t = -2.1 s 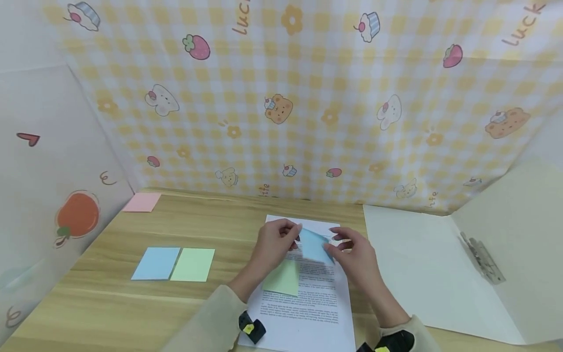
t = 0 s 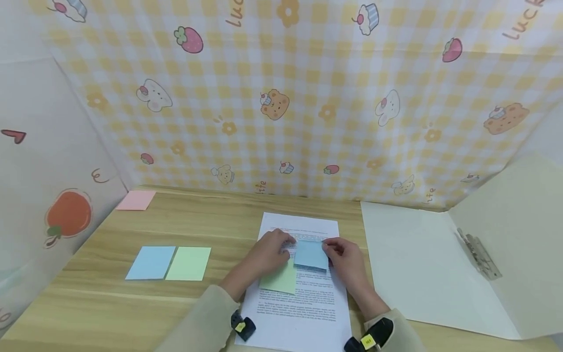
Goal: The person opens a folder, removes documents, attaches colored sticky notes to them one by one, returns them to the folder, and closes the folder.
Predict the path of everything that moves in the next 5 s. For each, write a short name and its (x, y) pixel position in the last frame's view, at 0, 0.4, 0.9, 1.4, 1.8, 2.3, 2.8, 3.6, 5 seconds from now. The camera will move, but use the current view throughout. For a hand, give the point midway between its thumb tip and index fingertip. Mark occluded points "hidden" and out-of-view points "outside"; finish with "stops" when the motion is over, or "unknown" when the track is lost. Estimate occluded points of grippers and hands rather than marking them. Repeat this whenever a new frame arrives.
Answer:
single blue sticky note: (311, 254) (312, 255) (312, 256) (310, 252) (315, 249) (302, 262) (308, 256) stops
left hand: (289, 251) (294, 256) (294, 261) stops
right hand: (321, 247) (320, 247) (319, 246) (303, 244) (287, 255) (294, 256) (308, 257) (313, 254) (324, 246)

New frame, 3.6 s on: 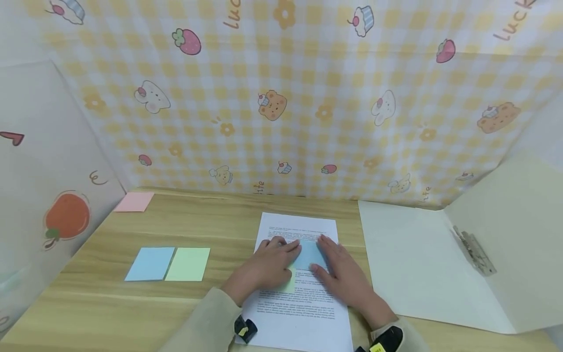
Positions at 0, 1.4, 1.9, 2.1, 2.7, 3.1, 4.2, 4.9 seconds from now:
white printed document page: (297, 282) (297, 282) (296, 280) (296, 280) (293, 264) (271, 251) (224, 251) (217, 257)
right hand: (312, 253) (322, 245) (345, 235) (350, 234) (320, 247) unknown

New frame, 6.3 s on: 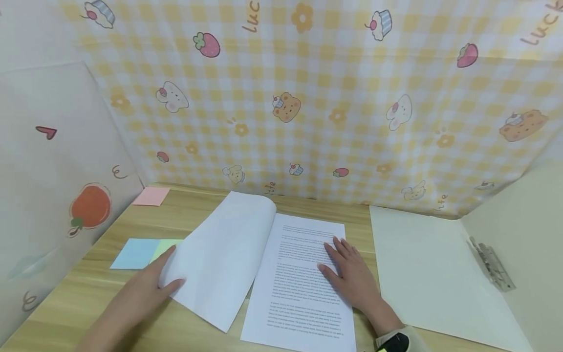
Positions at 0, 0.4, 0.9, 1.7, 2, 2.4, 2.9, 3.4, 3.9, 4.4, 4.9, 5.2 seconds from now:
white printed document page: (224, 257) (220, 257) (213, 251) stops
left hand: (176, 264) (164, 260) (143, 227) (149, 208) unknown

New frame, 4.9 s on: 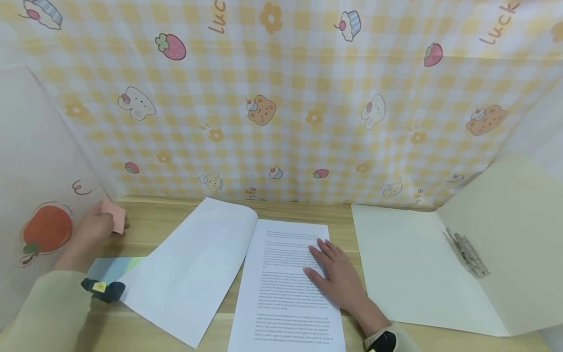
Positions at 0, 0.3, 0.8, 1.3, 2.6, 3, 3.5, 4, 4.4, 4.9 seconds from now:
pink sticky note pad: (114, 216) (119, 211) (134, 217) (184, 233) (272, 266) (269, 265) (269, 267) (270, 269) (271, 272) (273, 278)
left hand: (107, 210) (109, 200) (130, 209) (178, 218) (272, 249) (272, 250) (269, 246) (273, 248) (275, 250) (279, 250)

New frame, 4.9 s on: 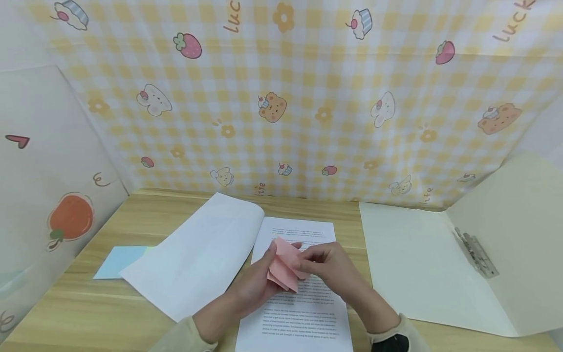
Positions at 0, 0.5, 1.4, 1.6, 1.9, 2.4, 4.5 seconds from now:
single pink sticky note: (289, 255) (296, 256) (302, 252) (304, 251) (307, 247) (317, 240) (300, 256)
left hand: (287, 244) (287, 250) (290, 272) (290, 273) (288, 271) (276, 266) unknown
right hand: (289, 267) (295, 254) (305, 246) (308, 244) (313, 240) (322, 235) (306, 266)

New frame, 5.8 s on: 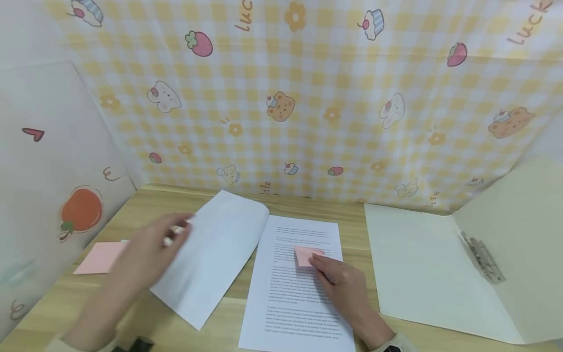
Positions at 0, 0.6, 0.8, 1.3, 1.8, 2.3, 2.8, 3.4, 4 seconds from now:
single pink sticky note: (309, 257) (307, 259) (307, 258) (307, 258) (307, 259) (306, 260) (304, 261) (299, 266) (301, 266)
left hand: (187, 225) (286, 269) (288, 268) stops
right hand: (311, 267) (307, 270) (307, 270) (305, 272) (303, 274) (302, 275) (299, 270) (292, 268) (296, 266)

